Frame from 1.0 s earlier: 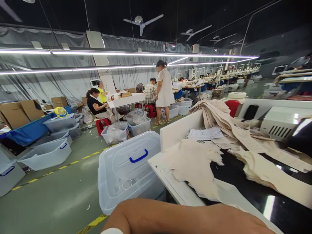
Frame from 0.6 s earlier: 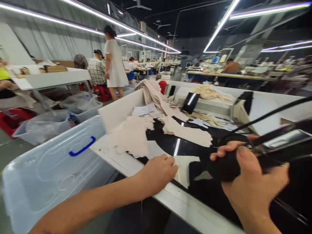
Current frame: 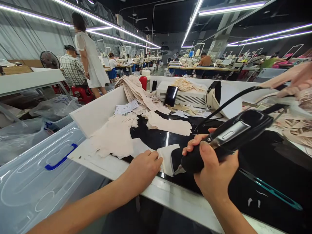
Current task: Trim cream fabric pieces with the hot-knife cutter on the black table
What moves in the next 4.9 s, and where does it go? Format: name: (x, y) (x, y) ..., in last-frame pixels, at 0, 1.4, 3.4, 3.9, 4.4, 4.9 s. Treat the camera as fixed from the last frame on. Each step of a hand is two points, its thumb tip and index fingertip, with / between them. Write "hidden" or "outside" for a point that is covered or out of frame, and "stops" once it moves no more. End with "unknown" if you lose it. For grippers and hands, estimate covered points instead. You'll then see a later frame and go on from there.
black hot-knife cutter: (227, 138) (227, 138) hidden (224, 137) (216, 129) (213, 129)
small cream fabric piece: (165, 157) (160, 155) stops
left hand: (156, 166)/(157, 165) (165, 176)/(168, 173) (168, 178)/(169, 174) (164, 178)/(169, 173) stops

